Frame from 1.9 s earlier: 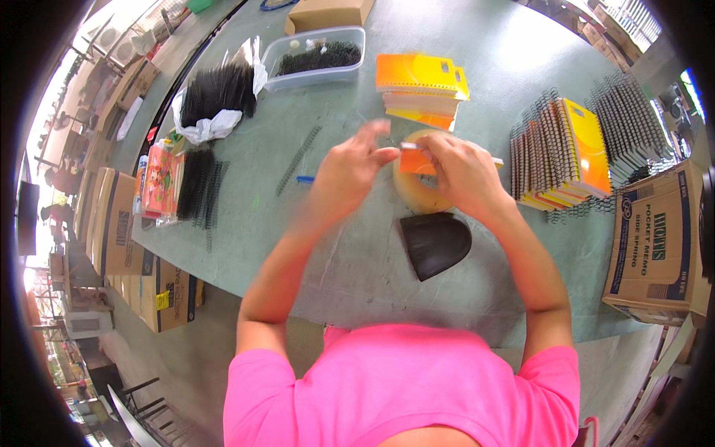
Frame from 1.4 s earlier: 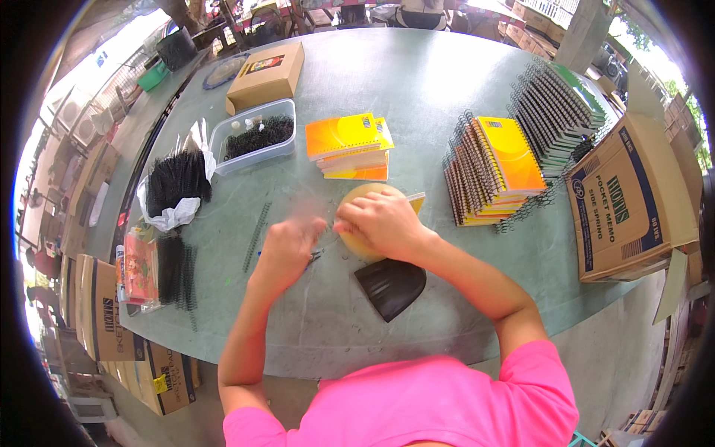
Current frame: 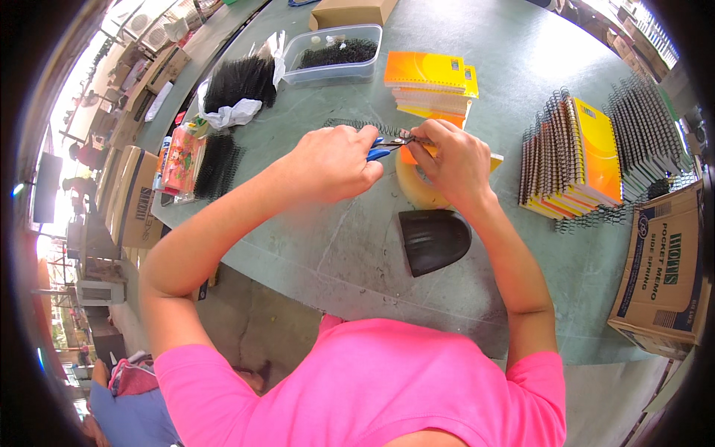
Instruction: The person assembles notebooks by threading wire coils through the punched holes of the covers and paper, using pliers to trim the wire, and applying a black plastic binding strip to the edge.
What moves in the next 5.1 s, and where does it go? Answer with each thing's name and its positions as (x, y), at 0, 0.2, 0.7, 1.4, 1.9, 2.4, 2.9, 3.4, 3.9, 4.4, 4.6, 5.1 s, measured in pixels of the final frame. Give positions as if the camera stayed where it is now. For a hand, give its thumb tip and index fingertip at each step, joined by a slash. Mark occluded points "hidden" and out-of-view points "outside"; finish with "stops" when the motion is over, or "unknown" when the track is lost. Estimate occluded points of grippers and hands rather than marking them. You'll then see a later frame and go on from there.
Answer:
yellow-orange notebook: (441, 156) (443, 158) (435, 152) (441, 163) (444, 163) (438, 160) (448, 167) (448, 166) (460, 174) (448, 168) (429, 161) (438, 163)
black wire coil: (366, 126) (393, 132) (378, 129) (373, 140) (377, 134) (382, 127) hidden hidden hidden (393, 147) (416, 148) (428, 156)
blue-handled pliers: (383, 146) (390, 142) (353, 197) (328, 182) stops
black rounded pad: (433, 240) (433, 240) (433, 240) (399, 205) (401, 173) (403, 197) (407, 149) (395, 134) (424, 184) (438, 205) (429, 241) (418, 243)
left hand: (366, 164)/(357, 150) (363, 157)/(353, 146) (351, 214)/(342, 189) (380, 182)/(382, 145) (380, 157)/(387, 130) (390, 172)/(405, 150) (403, 156)/(416, 133) (395, 138)/(392, 108) (410, 167)/(419, 143) (428, 188)/(442, 171) (435, 211)/(447, 193) (432, 163)/(424, 145)
right hand: (408, 145)/(420, 141) (407, 146)/(420, 145) (434, 148)/(438, 136) (455, 165)/(453, 152) (455, 171)/(453, 159) (448, 174)/(444, 156) (448, 178)/(443, 157) (447, 176)/(441, 152) (446, 175)/(440, 161) (448, 179)/(440, 157) (446, 177)/(441, 156) (450, 171)/(452, 153)

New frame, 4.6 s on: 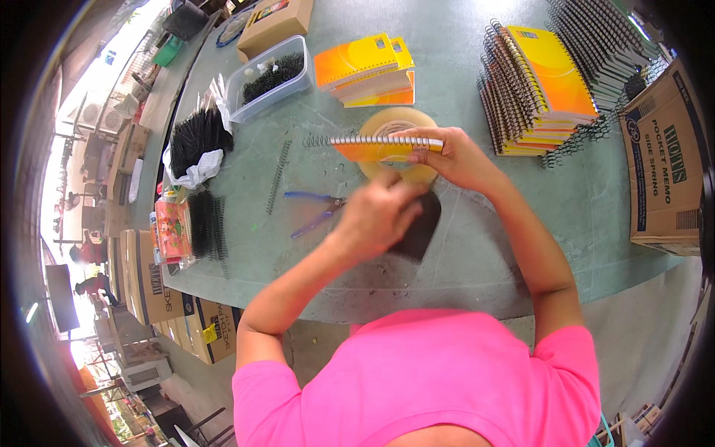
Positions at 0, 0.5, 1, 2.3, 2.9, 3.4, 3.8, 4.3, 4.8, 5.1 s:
yellow-orange notebook: (385, 148) (393, 147) (416, 146) (556, 61) (546, 59) (551, 64) stops
yellow-orange notebook: (355, 59) (355, 59) (355, 59) (355, 59) (355, 59) (355, 59) (353, 65) (371, 140) (378, 142) (376, 144)
black wire coil: (366, 141) (379, 144) (373, 149) (533, 59) (526, 65) stops
black wire coil: (278, 177) (278, 177) (278, 177) (278, 177) (278, 177) (278, 177) (281, 173) (291, 143) (319, 164) (322, 161)
left hand: (409, 193)/(414, 172) (387, 149)/(373, 134) (421, 152)/(414, 131) (365, 142)/(355, 132) (423, 333)/(446, 349) (348, 393)/(372, 413) (285, 177)/(275, 168) (298, 144)/(301, 138) (329, 162)/(331, 154) (338, 155)/(338, 152)
right hand: (409, 157)/(397, 138) (410, 149)/(405, 131) (419, 150)/(429, 143) (569, 96)/(565, 65) (546, 110)/(549, 84) (355, 82)/(347, 66) (372, 76)/(357, 69) (382, 131)/(374, 125) (378, 136)/(375, 129) (366, 147)/(358, 139)

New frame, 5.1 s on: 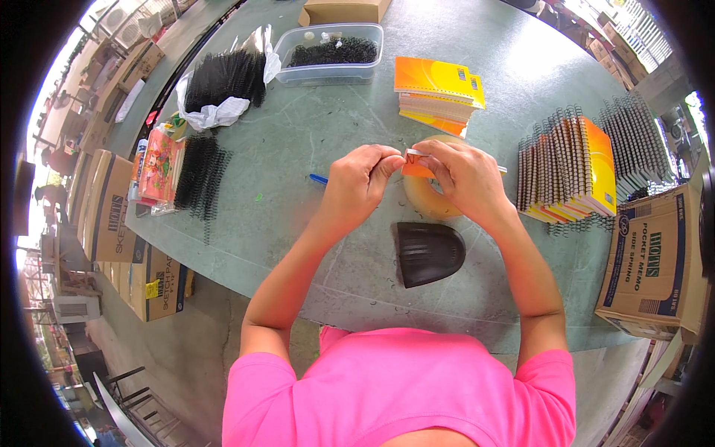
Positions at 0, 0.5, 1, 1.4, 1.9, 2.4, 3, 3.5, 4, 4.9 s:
black wire coil: (380, 160) (375, 160) (365, 157) (348, 153) (364, 155) (377, 148) (395, 143) (373, 127) (362, 137) (388, 151)
blue-handled pliers: (321, 181) (321, 181) (321, 181) (321, 181) (349, 211) (371, 155) (392, 153) (358, 205) (364, 181) (364, 181)
black rounded pad: (429, 253) (429, 253) (429, 253) (429, 253) (429, 253) (429, 253) (429, 253) (429, 253) (421, 215) (422, 167)
left hand: (401, 161)/(395, 156) (398, 161)/(393, 152) (389, 161)/(387, 153) (392, 157)/(389, 145) (323, 225)/(347, 194) (366, 176)/(353, 157) (371, 169)/(356, 150) (358, 218)/(337, 200) (405, 225)/(406, 192) (403, 147)/(410, 120)
right hand: (425, 163)/(419, 153) (421, 165)/(418, 155) (416, 165)/(419, 156) (410, 156)/(414, 146) (413, 152)/(421, 143) (411, 153)/(418, 145) (410, 154)/(423, 151) (407, 153)/(422, 148) (450, 170)/(443, 154) (450, 182)/(442, 162)

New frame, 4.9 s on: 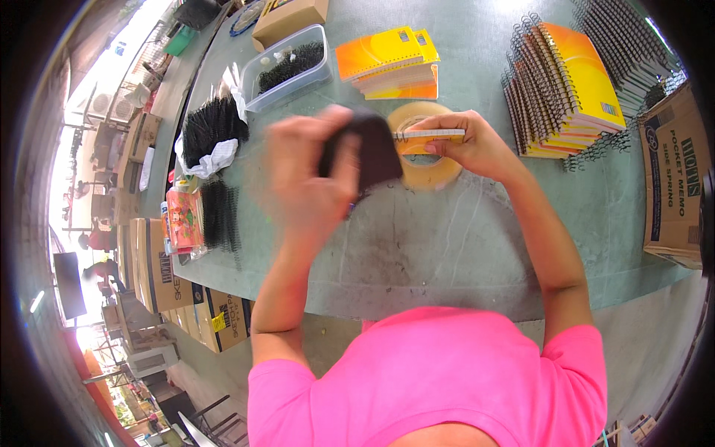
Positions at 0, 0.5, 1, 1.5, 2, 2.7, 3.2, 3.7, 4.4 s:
yellow-orange notebook: (418, 141) (414, 141) (405, 145) (405, 143) (404, 141) (433, 141) (445, 146) (418, 139) (415, 147)
black wire coil: (346, 144) (362, 146) (366, 140) (344, 143) (351, 138) (319, 150) (330, 148) (410, 131) (409, 145)
black rounded pad: (362, 153) (402, 222) (402, 222) (390, 188) (407, 191) (406, 167) (420, 169) (424, 248) (424, 248)
left hand: (343, 139)/(331, 114) (401, 171)/(398, 151) (383, 142)/(374, 137) (392, 194)/(386, 163) (392, 164)/(393, 147) (391, 150)/(393, 128) (405, 155)/(408, 131) (409, 147)/(407, 124) (405, 152)/(400, 135)
right hand: (425, 151)/(410, 133) (420, 152)/(405, 135) (420, 150)/(403, 134) (419, 148)/(405, 133) (421, 150)/(405, 134) (420, 153)/(400, 136) (420, 157)/(401, 135) (430, 140)/(430, 122) (432, 151)/(420, 133)

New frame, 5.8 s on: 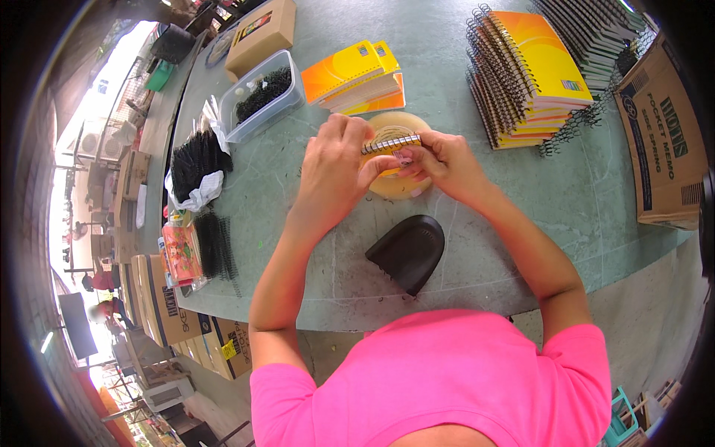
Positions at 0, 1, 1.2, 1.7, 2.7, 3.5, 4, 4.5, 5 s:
yellow-orange notebook: (380, 151) (359, 155) (382, 134) (558, 51) (540, 44) stops
yellow-orange notebook: (341, 70) (341, 70) (341, 70) (341, 70) (354, 75) (367, 139) (370, 139) (378, 148) (387, 152)
black wire coil: (371, 148) (349, 135) (414, 115) (535, 53) (520, 51) stops
black wire coil: hidden hidden hidden hidden hidden hidden (237, 270) (283, 225) (339, 177)
left hand: (384, 156)/(371, 135) (346, 177)/(337, 158) (411, 207)/(401, 173) (372, 204)/(363, 183) (389, 208)/(385, 202) (237, 234)/(231, 237) (244, 243)/(235, 242) (272, 196)/(288, 177) (358, 183)/(346, 149)
right hand: (407, 152)/(396, 148) (406, 143)/(417, 132) (399, 131)/(407, 97) (577, 49)/(567, 37) (383, 96)/(365, 85) (383, 128)/(367, 121) (380, 132)/(378, 124) (385, 137)/(370, 129) (378, 144)/(370, 138)

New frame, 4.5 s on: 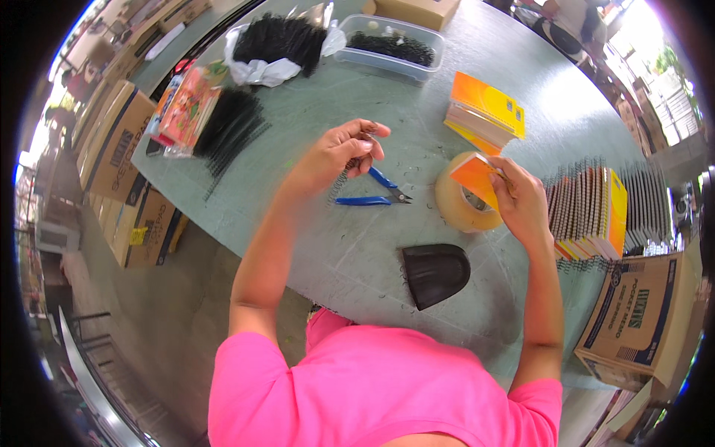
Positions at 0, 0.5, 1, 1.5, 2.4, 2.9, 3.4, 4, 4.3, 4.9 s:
yellow-orange notebook: (480, 180) (484, 187) (481, 184) (478, 186) (485, 183) (481, 183) (482, 184) (491, 183) (489, 191) (492, 198)
black wire coil: (349, 168) (431, 173) (425, 165) (411, 160) (432, 152) (441, 145) (443, 140) (427, 138) (425, 144) hidden
blue-handled pliers: (382, 192) (382, 192) (382, 192) (382, 192) (376, 206) (441, 160) (441, 155) (399, 186) (399, 186) hidden
black rounded pad: (436, 274) (436, 274) (436, 274) (436, 274) (436, 274) (436, 274) (436, 274) (451, 281) (471, 229) (490, 196)
left hand: (372, 137)/(386, 134) (445, 190)/(451, 158) (439, 175)/(438, 162) (448, 163)/(453, 146) (351, 215)/(379, 189) (419, 168)/(410, 148) (409, 166)/(405, 142) (446, 263)/(460, 241) (449, 181)/(477, 164) (469, 176)/(493, 155)
right hand: (492, 178)/(486, 163) (480, 177)/(478, 167) (469, 179)/(469, 173) (468, 184)/(467, 173) (466, 166)/(473, 157) (459, 166)/(466, 159) (460, 162)/(472, 163) (496, 190)/(495, 177) (493, 195)/(491, 179) (486, 205)/(485, 187)

